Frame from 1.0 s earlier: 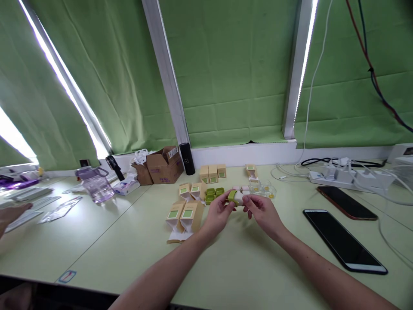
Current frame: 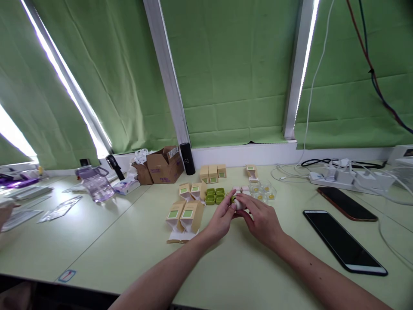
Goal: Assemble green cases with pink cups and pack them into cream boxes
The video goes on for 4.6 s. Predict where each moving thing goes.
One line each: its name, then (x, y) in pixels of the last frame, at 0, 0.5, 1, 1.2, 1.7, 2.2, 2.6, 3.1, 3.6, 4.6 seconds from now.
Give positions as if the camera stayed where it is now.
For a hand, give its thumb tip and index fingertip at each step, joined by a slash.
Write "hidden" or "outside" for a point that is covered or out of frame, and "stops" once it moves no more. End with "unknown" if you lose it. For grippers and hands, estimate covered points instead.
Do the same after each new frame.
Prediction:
green case lid with gold ring: (234, 200) (231, 200) (231, 200) (231, 204) (231, 203) (231, 203) (233, 203) (237, 201) (240, 202) (227, 192)
small pale pink cup: (237, 204) (234, 204) (234, 204) (235, 205) (235, 204) (235, 204) (236, 201) (241, 195) (240, 196) (230, 193)
left hand: (238, 204)/(238, 189) (237, 202)/(235, 191) (236, 203)/(235, 191) (242, 208)/(236, 191) (240, 206)/(237, 192) (239, 205)/(237, 192) (239, 205)/(237, 190) (232, 202)/(229, 191) (232, 209)/(240, 197) (231, 195)/(230, 195)
right hand: (243, 208)/(236, 198) (241, 208)/(233, 198) (241, 209)/(232, 197) (242, 209)/(234, 197) (241, 210)/(234, 198) (241, 209)/(233, 197) (241, 208)/(237, 195) (242, 203)/(242, 192) (244, 197)/(241, 196) (260, 190)/(257, 192)

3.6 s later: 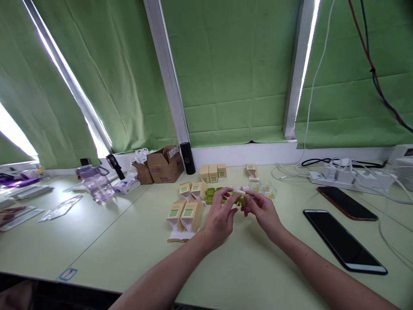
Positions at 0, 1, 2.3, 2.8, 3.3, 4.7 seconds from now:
green case lid with gold ring: (240, 201) (227, 191) (224, 188) (222, 187) (223, 188) (229, 193)
small pale pink cup: (240, 195) (231, 192) (229, 192) (228, 191) (229, 191) (234, 197)
clear plastic case body: hidden (258, 199) (241, 207) (246, 195) (244, 196) (241, 200)
left hand: (232, 208)/(240, 196) (231, 193)/(230, 194) (227, 191)/(228, 194) (224, 190)/(226, 195) (225, 191)/(226, 195) (233, 195)/(232, 196)
right hand: (245, 196)/(241, 195) (260, 189)/(257, 191) (243, 212)/(241, 202) (253, 194)/(247, 193) (242, 203)/(248, 190) (248, 197)/(242, 192)

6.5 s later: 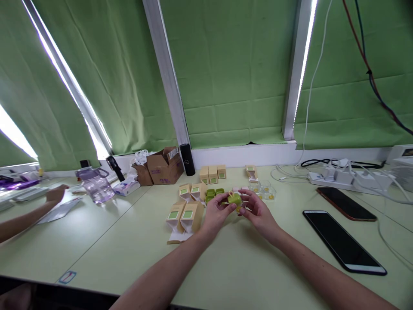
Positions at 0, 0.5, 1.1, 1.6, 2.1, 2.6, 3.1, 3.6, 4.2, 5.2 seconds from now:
green case lid with gold ring: (235, 201) (239, 197) (240, 197) (240, 196) (235, 201) (236, 202) (240, 210) (242, 214) stops
clear plastic case body: (238, 206) (239, 203) (240, 203) (245, 200) (241, 202) (236, 207) (240, 216) (243, 221) stops
cream box with green label: (252, 173) (252, 173) (252, 173) (252, 173) (252, 173) (252, 173) (252, 173) (249, 172) (248, 169) (225, 181)
left hand: (238, 205)/(233, 194) (240, 210)/(233, 193) (238, 209)/(234, 193) (239, 207)/(232, 192) (240, 210)/(234, 194) (237, 211)/(237, 198) (242, 221)/(242, 207) (246, 226)/(245, 211) (239, 214)/(239, 200) unknown
right hand: (239, 208)/(239, 193) (246, 201)/(244, 192) (247, 200)/(243, 191) (243, 203)/(248, 188) (240, 208)/(243, 191) (252, 191)/(247, 183) (252, 178)/(251, 175) (248, 174)/(249, 177) (252, 171)/(255, 169) (241, 208)/(239, 184)

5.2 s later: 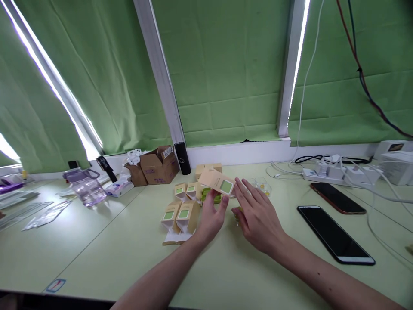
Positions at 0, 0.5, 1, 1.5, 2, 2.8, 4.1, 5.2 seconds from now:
cream box with green label: (217, 182) (224, 186) (233, 201) (236, 207) (230, 204) (231, 190) (234, 193) (233, 196)
right hand: (236, 207)/(234, 183) (247, 207)/(237, 197) (250, 205)/(247, 190) (250, 208)/(241, 197) (251, 208)/(249, 190) (248, 209)/(240, 192) (246, 207)/(239, 190) (244, 206)/(237, 192)

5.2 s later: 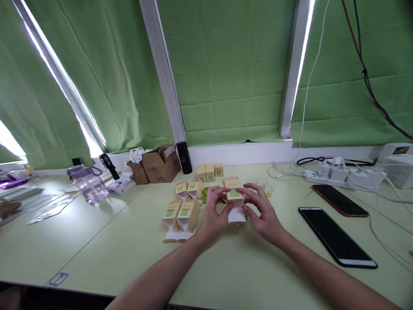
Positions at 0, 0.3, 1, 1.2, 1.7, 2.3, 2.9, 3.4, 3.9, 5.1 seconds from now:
cream box with green label: (234, 193) (234, 193) (237, 192) (237, 192) (236, 191) (233, 191) (233, 190) (233, 191) (232, 191) (221, 188)
left hand: (232, 203)/(230, 192) (233, 203)/(230, 192) (232, 212)/(233, 188) (238, 219)/(233, 186) (236, 211)/(230, 187) (232, 206)/(227, 190) (232, 205)/(227, 190) (233, 203)/(230, 191) (233, 202)/(230, 192) (223, 193)/(215, 184)
right hand: (245, 205)/(238, 191) (245, 203)/(238, 191) (247, 201)/(241, 189) (247, 199)/(241, 188) (247, 201)/(239, 189) (244, 207)/(237, 192) (242, 208)/(236, 193) (244, 205)/(236, 193) (244, 203)/(236, 194) (243, 212)/(232, 201)

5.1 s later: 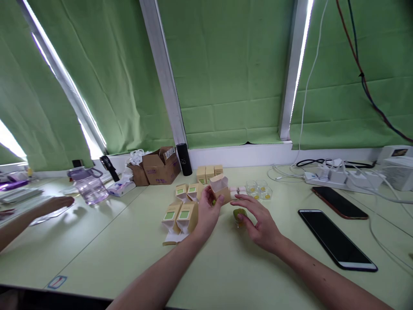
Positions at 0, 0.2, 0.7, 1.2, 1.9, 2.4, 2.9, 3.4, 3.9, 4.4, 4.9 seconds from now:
green case lid with gold ring: (239, 214) (240, 214) (247, 205) (247, 205) (248, 205) (248, 206) (252, 190) (240, 198) (239, 203) (237, 208) (236, 210)
clear plastic case body: (241, 223) (240, 223) (246, 213) (246, 213) (247, 213) (248, 214) (249, 197) (234, 203) (236, 209) (236, 214) hidden
cream box with green label: (221, 190) (222, 192) (231, 206) (232, 210) (234, 209) (234, 209) (235, 212) (238, 218) stops
left hand: (223, 195)/(215, 186) (224, 198)/(216, 188) (231, 214)/(228, 198) (228, 207)/(225, 200) (226, 201)/(228, 198) (223, 211)/(225, 194) (221, 213)/(227, 197) (224, 215)/(230, 197) stops
right hand: (242, 215)/(232, 203) (242, 218)/(234, 206) (248, 211)/(246, 205) (248, 212)/(247, 206) (248, 212)/(247, 206) (250, 214)/(246, 206) (251, 197)/(252, 190) (243, 204)/(240, 193) (242, 208)/(239, 198) (242, 215)/(238, 208) (241, 207)/(236, 209)

